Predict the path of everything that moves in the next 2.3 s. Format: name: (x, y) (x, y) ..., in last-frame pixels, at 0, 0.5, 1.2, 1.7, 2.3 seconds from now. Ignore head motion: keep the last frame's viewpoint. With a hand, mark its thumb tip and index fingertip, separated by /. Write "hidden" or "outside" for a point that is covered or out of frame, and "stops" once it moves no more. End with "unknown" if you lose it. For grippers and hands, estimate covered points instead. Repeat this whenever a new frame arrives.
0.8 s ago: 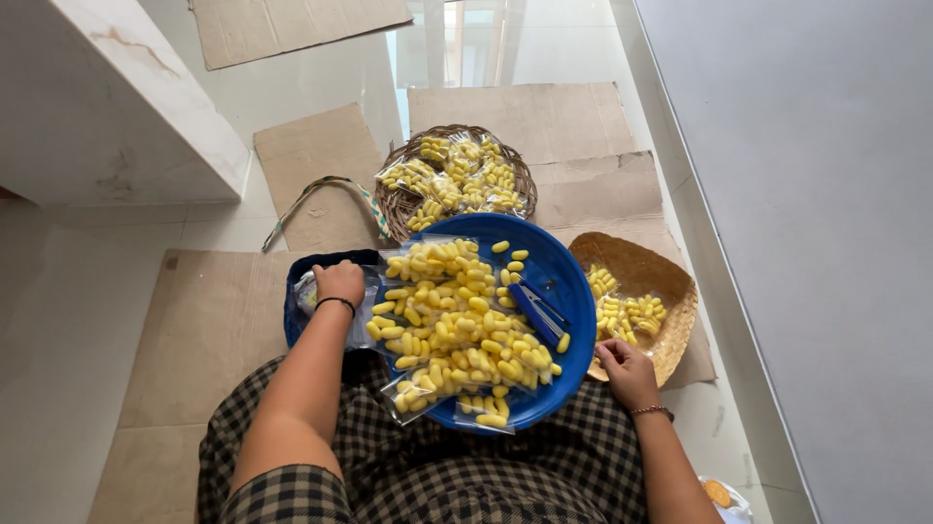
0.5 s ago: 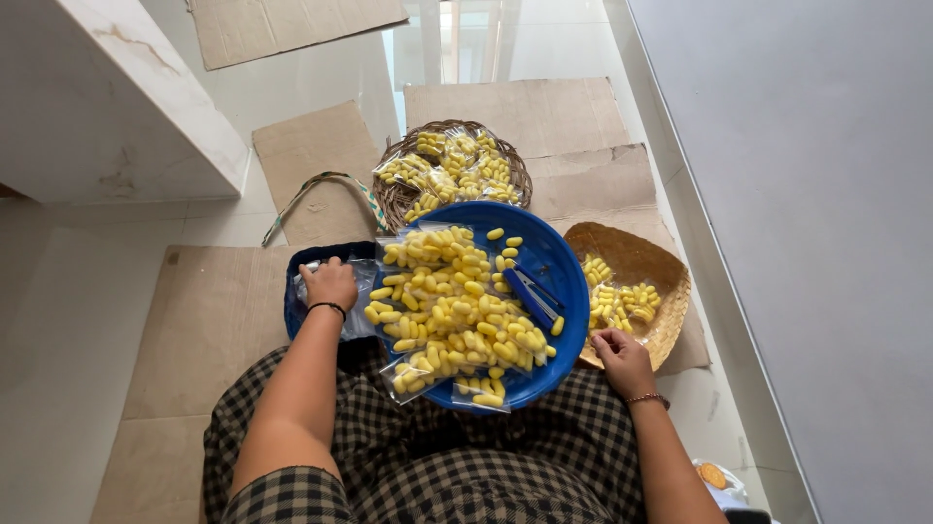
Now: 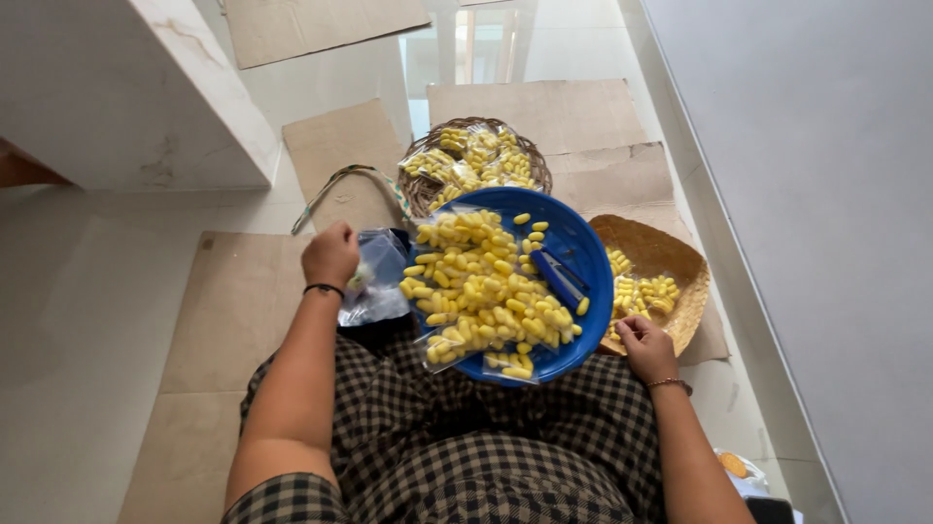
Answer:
small clear plastic bag: (367, 256) (361, 263) (491, 295) (510, 339) (493, 351)
left hand: (353, 234)/(351, 243) (337, 238)/(338, 250) (465, 290)/(466, 293) (521, 336)/(520, 334) (516, 351)/(510, 343)
right hand: (618, 322)/(616, 325) (623, 321)/(622, 325) (544, 303)/(526, 269) (510, 339)/(517, 340) (502, 357)/(517, 354)

